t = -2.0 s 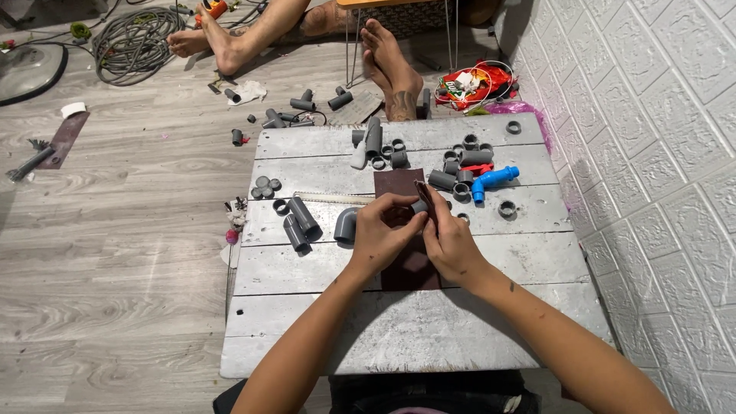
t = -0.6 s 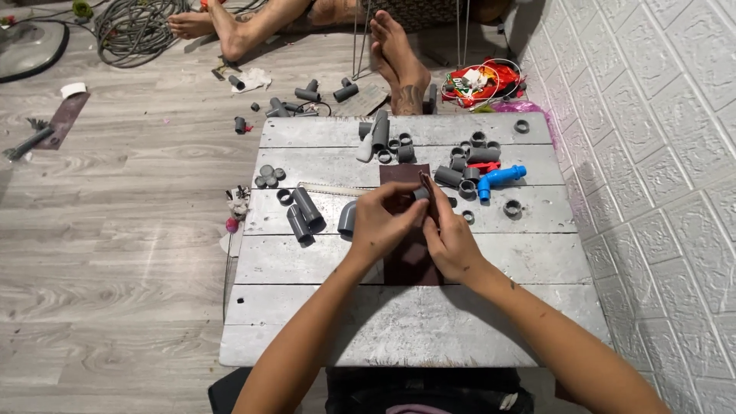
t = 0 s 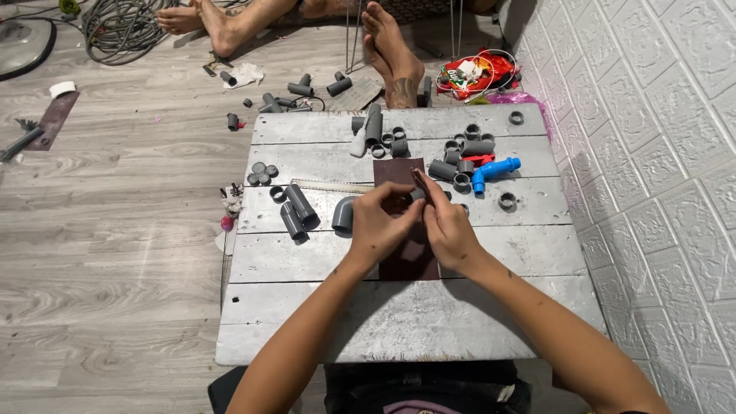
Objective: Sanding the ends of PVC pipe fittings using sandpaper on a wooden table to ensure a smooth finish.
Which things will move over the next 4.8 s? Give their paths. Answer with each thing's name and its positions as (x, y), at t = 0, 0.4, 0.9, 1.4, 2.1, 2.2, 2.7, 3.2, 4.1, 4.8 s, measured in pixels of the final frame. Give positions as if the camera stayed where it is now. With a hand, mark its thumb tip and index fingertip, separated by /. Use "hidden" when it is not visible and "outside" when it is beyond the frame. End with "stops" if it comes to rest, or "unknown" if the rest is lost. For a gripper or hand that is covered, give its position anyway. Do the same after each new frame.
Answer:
short gray PVC pipe ring: (417, 194) (414, 193) (405, 177) (406, 183) (406, 196) (407, 197) (415, 200) (418, 191) (419, 188) (401, 179)
folded brown sandpaper piece: (421, 183) (418, 183) (427, 180) (424, 189) (422, 197) (422, 199) (426, 202) (432, 194) (431, 195) (421, 199)
left hand: (423, 203)/(414, 188) (421, 201)/(412, 188) (404, 182)/(405, 167) (405, 185)/(406, 174) (408, 177)/(403, 202) (407, 178)/(402, 204) (416, 183)/(411, 202) (417, 186)/(418, 185) (420, 190)/(415, 180) (410, 184)/(395, 168)
right hand: (430, 209)/(415, 172) (428, 209)/(414, 170) (435, 195)/(427, 188) (429, 194)/(419, 182) (435, 210)/(425, 194) (434, 212)/(424, 195) (433, 209)/(428, 194) (432, 204)/(428, 188) (428, 206)/(427, 187) (421, 211)/(422, 194)

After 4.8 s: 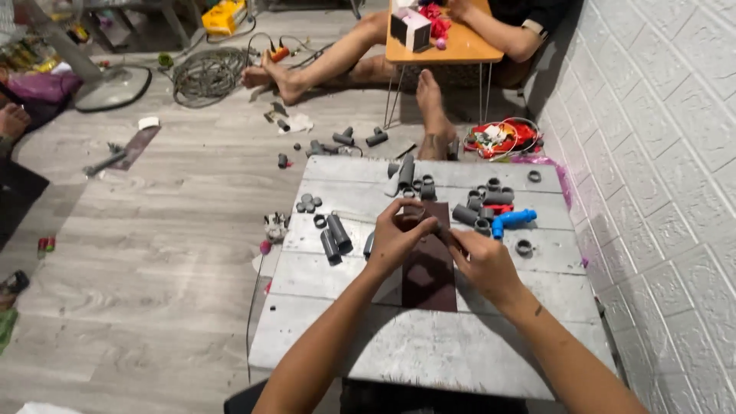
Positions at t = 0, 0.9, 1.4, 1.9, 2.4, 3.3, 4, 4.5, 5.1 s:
short gray PVC pipe ring: (429, 216) (434, 218) (433, 219) (440, 221) (438, 223) (439, 234) (430, 217) (435, 218) (435, 222)
folded brown sandpaper piece: (445, 235) (446, 226) (448, 222) (449, 216) (446, 216) (439, 216) (446, 221) (443, 212) (441, 215)
left hand: (436, 220)/(424, 206) (441, 227)/(434, 211) (443, 224)/(439, 208) (443, 230)/(442, 213) (439, 232)/(438, 214) (447, 241)/(448, 227) (434, 224)/(431, 206) (439, 229)/(433, 205) (440, 228)/(437, 210)
right hand: (445, 246)/(447, 231) (448, 249)/(441, 216) (447, 245)/(442, 208) (452, 236)/(444, 205) (452, 236)/(442, 212) (453, 228)/(441, 206) (459, 237)/(447, 216) (455, 230)/(443, 202) (445, 235)/(437, 206)

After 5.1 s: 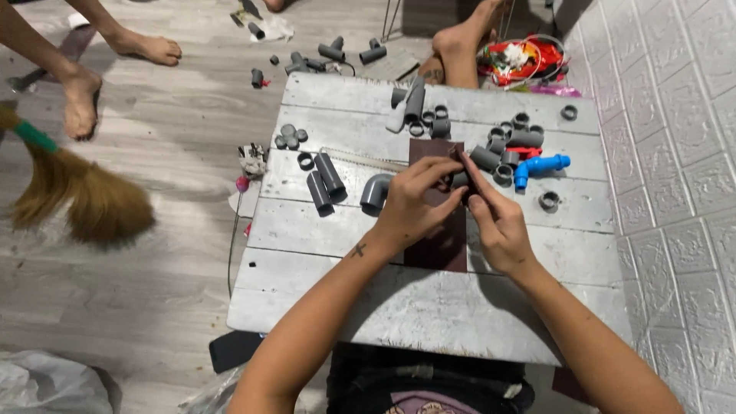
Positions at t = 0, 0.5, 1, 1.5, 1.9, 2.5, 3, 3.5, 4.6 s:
short gray PVC pipe ring: (459, 179) (459, 169) (462, 177) (460, 179) (457, 172) (463, 181) (448, 168) (457, 173) (445, 163)
left hand: (464, 186)/(462, 164) (459, 181)/(462, 157) (460, 188)/(463, 166) (461, 189)/(462, 168) (457, 184)/(461, 161) (457, 191)/(467, 171) (444, 173)/(453, 155) (459, 181)/(456, 162) (453, 174)/(446, 151)
right hand: (472, 197)/(464, 159) (479, 193)/(470, 164) (479, 193)/(469, 160) (479, 192)/(469, 162) (481, 193)/(471, 164) (481, 188)/(468, 160) (479, 195)/(465, 166) (469, 209)/(467, 167) (485, 189)/(481, 154)

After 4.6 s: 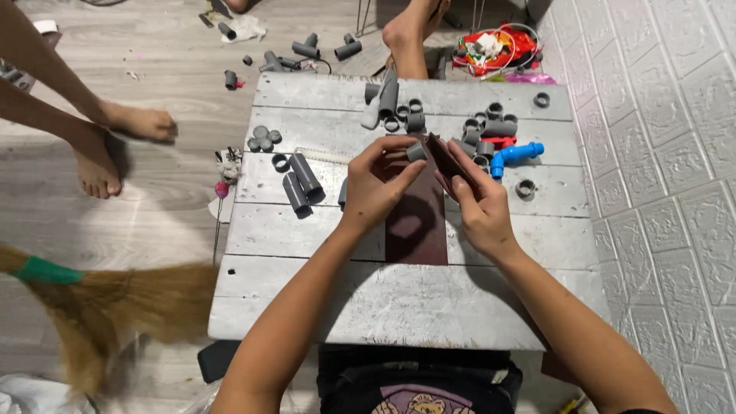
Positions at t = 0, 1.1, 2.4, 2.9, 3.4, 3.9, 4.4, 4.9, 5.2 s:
short gray PVC pipe ring: (415, 152) (422, 160) (426, 167) (430, 177) (427, 176) (430, 171) (432, 172) stops
folded brown sandpaper piece: (442, 161) (435, 161) (436, 173) (443, 178) (444, 185) (448, 176) (444, 176) stops
left hand: (424, 163)/(415, 140) (429, 170)/(419, 150) (425, 176)/(426, 154) (427, 185)/(434, 167) (422, 175)/(428, 169) (434, 182)/(438, 159) (432, 184)/(431, 160) stops
right hand: (456, 175)/(450, 140) (436, 185)/(438, 156) (434, 202)/(435, 151) (440, 202)/(430, 155) (442, 201)/(417, 168) (448, 194)/(429, 154) (440, 198)/(440, 150) (437, 198)/(432, 154) (437, 199)/(432, 153)

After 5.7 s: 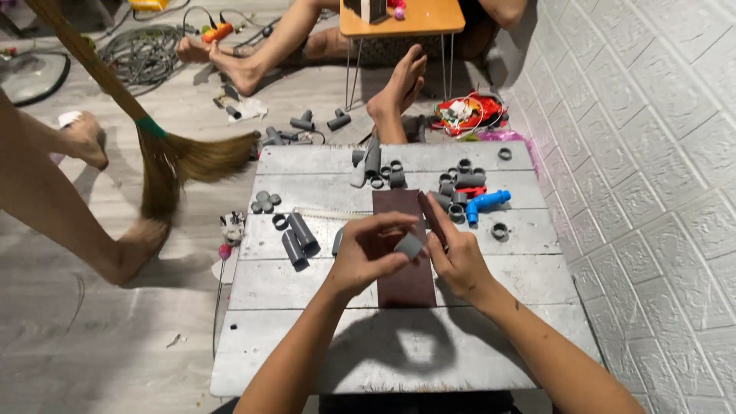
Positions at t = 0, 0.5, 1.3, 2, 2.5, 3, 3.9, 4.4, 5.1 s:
short gray PVC pipe ring: (408, 246) (409, 242) (411, 221) (414, 235) (419, 237) (399, 218) (400, 220) (406, 228) (398, 219)
folded brown sandpaper piece: (429, 215) (450, 217) (421, 218) (427, 240) (430, 238) (440, 217) (414, 233) (417, 232) (413, 221)
left hand: (413, 264)/(416, 223) (413, 259)/(416, 228) (419, 231)/(411, 213) (415, 244)/(416, 225) (417, 243)/(420, 232) (397, 225)/(398, 212) (403, 227)/(398, 211) (408, 236)/(405, 222) (401, 230)/(396, 207)
right hand: (432, 236)/(425, 193) (456, 241)/(442, 191) (425, 240)/(422, 205) (423, 246)/(405, 224) (427, 248)/(403, 221) (461, 230)/(435, 194) (418, 242)/(403, 218) (418, 241)/(402, 220) (415, 243)/(409, 205)

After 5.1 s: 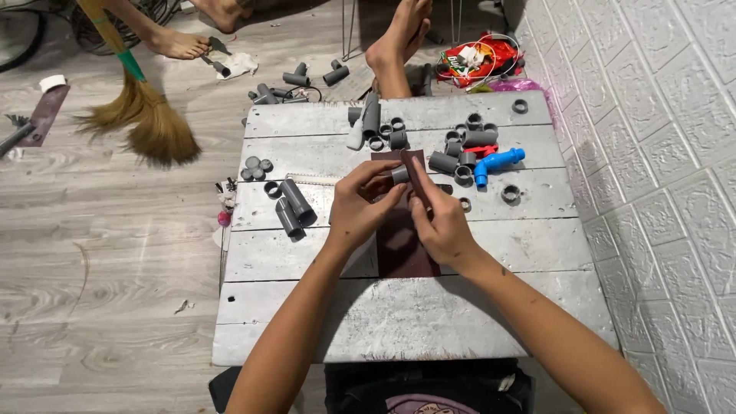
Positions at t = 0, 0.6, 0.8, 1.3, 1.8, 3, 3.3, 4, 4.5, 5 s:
short gray PVC pipe ring: (399, 175) (401, 178) (400, 176) (398, 186) (392, 231) (404, 178) (401, 177) (399, 176) (396, 172) (410, 185)
left hand: (403, 187)/(397, 162) (406, 190)/(401, 169) (406, 186)/(400, 167) (402, 199)/(402, 176) (380, 236)/(400, 215) (410, 189)/(401, 167) (410, 189)/(400, 166) (406, 187)/(397, 166) (403, 182)/(396, 163) (417, 195)/(404, 174)
right hand: (418, 201)/(411, 159) (418, 201)/(408, 165) (416, 204)/(407, 166) (433, 192)/(429, 149) (420, 200)/(406, 166) (424, 194)/(413, 159) (422, 191)/(422, 159) (419, 194)/(409, 167) (417, 195)/(410, 165) (424, 194)/(411, 163)

